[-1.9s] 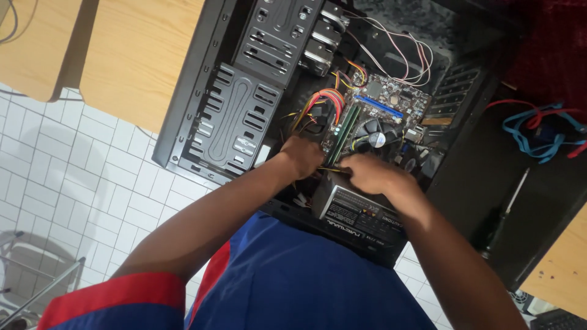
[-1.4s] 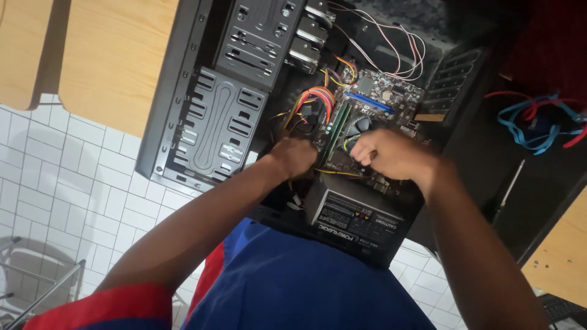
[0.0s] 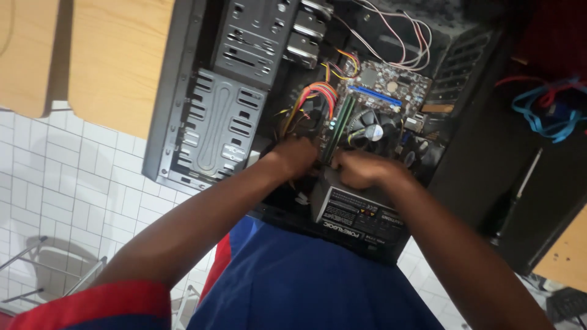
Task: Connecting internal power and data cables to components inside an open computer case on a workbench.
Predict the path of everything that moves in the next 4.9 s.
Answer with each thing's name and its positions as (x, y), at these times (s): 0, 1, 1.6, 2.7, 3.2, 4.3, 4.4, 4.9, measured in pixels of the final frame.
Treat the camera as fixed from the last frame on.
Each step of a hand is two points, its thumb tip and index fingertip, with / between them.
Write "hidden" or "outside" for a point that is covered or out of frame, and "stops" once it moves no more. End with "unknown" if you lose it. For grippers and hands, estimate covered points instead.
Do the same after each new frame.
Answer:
yellow and black power cables: (318, 166) (314, 163) (309, 160) (308, 161) (301, 186) (294, 160) stops
left hand: (307, 159)/(306, 159) (306, 146)/(303, 152) (310, 171)/(311, 173) (311, 162)/(307, 162) (292, 168)/(300, 136) (197, 133)/(189, 104) (199, 134)/(191, 105) (210, 137)/(210, 111)
right hand: (347, 175)/(338, 172) (362, 167)/(351, 156) (360, 160)/(348, 146) (364, 160)/(352, 147) (352, 159)/(344, 152) (297, 150)/(302, 147) (301, 147)/(300, 142) (285, 160)/(296, 144)

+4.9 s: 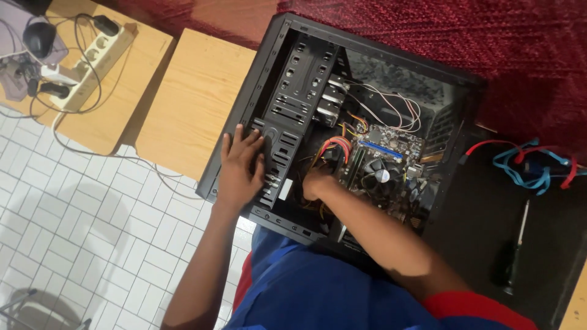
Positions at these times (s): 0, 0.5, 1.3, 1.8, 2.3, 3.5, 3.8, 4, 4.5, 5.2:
left hand: (261, 157)/(264, 139) (262, 157)/(265, 145) (262, 153)/(266, 146) (263, 155)/(268, 148) (322, 154)/(322, 141) (314, 163)/(312, 154) (315, 162)/(313, 154) (315, 160)/(313, 150) (322, 165)/(332, 134) (323, 160)/(328, 135)
right hand: (307, 195)/(316, 184) (325, 149)/(329, 149) (343, 172)/(339, 161) (330, 173)/(327, 156) (317, 157)/(320, 147) (318, 163)/(325, 146) (321, 164)/(326, 163) (339, 169)/(340, 167) (338, 173)/(334, 168) (430, 111)/(426, 101)

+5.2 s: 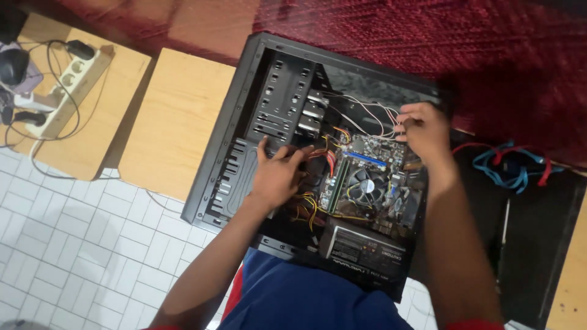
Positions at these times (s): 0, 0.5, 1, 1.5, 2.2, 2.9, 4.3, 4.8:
thin pink and white wires: (383, 117) (379, 115) (382, 108) (380, 113) (377, 110) (387, 107) (383, 139) (383, 139)
white Molex connector with thin lead: hidden hidden hidden hidden hidden (388, 121) (316, 160) (315, 160)
left hand: (305, 175)/(309, 150) (303, 172)/(301, 154) (302, 172)/(299, 159) (302, 171)/(296, 161) (303, 170)/(298, 160) (303, 170)/(299, 158) (307, 174)/(303, 137) (309, 172)/(315, 154)
right hand: (407, 120)/(402, 110) (388, 135)/(382, 133) (401, 116)/(404, 115) (388, 114)/(411, 104) (380, 126)/(386, 119) (383, 129)/(386, 111) (321, 168)/(326, 140) (325, 159)/(322, 145)

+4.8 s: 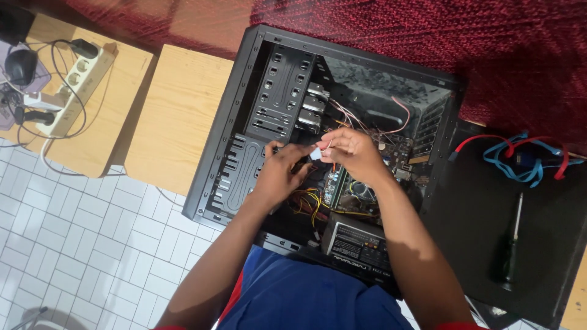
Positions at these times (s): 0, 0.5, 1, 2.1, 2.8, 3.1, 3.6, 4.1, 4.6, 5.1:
thin pink and white wires: (387, 129) (387, 129) (387, 129) (387, 129) (387, 129) (387, 129) (387, 129) (387, 129) (387, 129) (376, 143)
white Molex connector with thin lead: (316, 154) (315, 153) (313, 153) (309, 159) (310, 164) (312, 165) (322, 165) (320, 167) (316, 167) (314, 159)
left hand: (309, 167)/(315, 148) (310, 165)/(313, 148) (308, 165)/(313, 149) (308, 171)/(296, 144) (306, 172)/(303, 151) (308, 174)/(304, 145) (310, 174)/(305, 167) (308, 172)/(304, 172) (310, 171)/(302, 173) (314, 167)/(309, 156)
right hand: (325, 154)/(323, 139) (325, 151)/(332, 132) (321, 151)/(333, 133) (312, 159)/(327, 128) (316, 157)/(321, 138) (316, 162)/(322, 165) (324, 163)/(331, 166) (323, 169)/(325, 167) (320, 171)/(320, 171) (386, 127)/(375, 115)

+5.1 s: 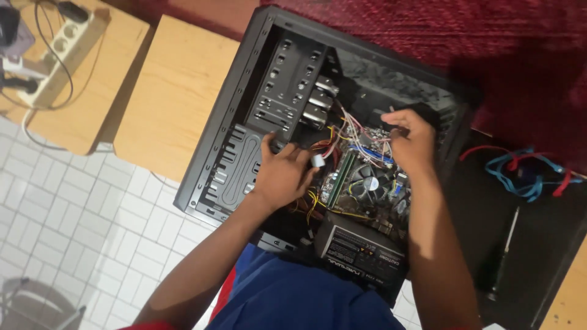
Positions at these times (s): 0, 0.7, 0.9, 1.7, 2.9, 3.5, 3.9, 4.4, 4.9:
thin pink and white wires: (382, 147) (377, 135) (373, 127) (376, 123) (386, 118) (387, 123) (377, 132) stops
white Molex connector with thin lead: (317, 160) hidden hidden hidden hidden (319, 163) (304, 160) (306, 156) (300, 147)
left hand: (315, 168)/(311, 155) (316, 175)/(321, 164) (311, 181)/(317, 165) (314, 186)/(310, 179) (307, 145)/(307, 142) (301, 148)/(302, 134) (244, 146)/(249, 139) (312, 207)/(308, 175) (317, 172)/(309, 166)
right hand: (394, 131)/(384, 118) (369, 144)/(377, 123) (381, 136)/(378, 136) (382, 130)/(384, 131) (397, 121)/(398, 121) (402, 123)/(402, 120) (302, 162)/(316, 157) (315, 161)/(315, 154) (314, 147)/(314, 142)

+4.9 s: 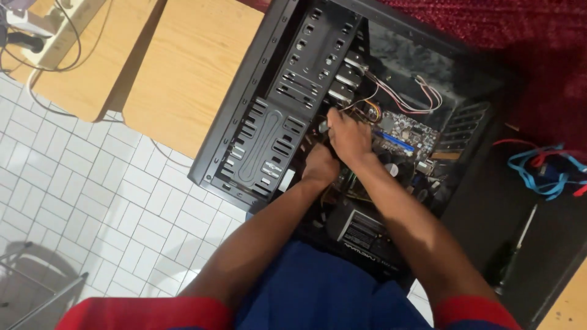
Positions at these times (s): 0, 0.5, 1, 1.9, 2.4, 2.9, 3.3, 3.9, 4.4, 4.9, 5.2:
left hand: (331, 156)/(324, 149) (330, 161)/(324, 160) (337, 162)/(318, 146) (259, 127)/(273, 114) (260, 125)/(275, 116) (260, 125)/(275, 117) (262, 126)/(275, 115) (262, 126)/(275, 118) (264, 127)/(277, 119) (255, 119)/(272, 115) (254, 117)/(271, 114)
right hand: (332, 129)/(334, 124) (329, 137)/(333, 139) (340, 133)/(330, 128) (327, 131)/(328, 132) (333, 144)/(330, 137) (303, 160)/(303, 158) (308, 163)/(303, 161) (373, 164)/(362, 153) (423, 197)/(417, 187) (322, 178)/(323, 168) (326, 175)/(318, 172)

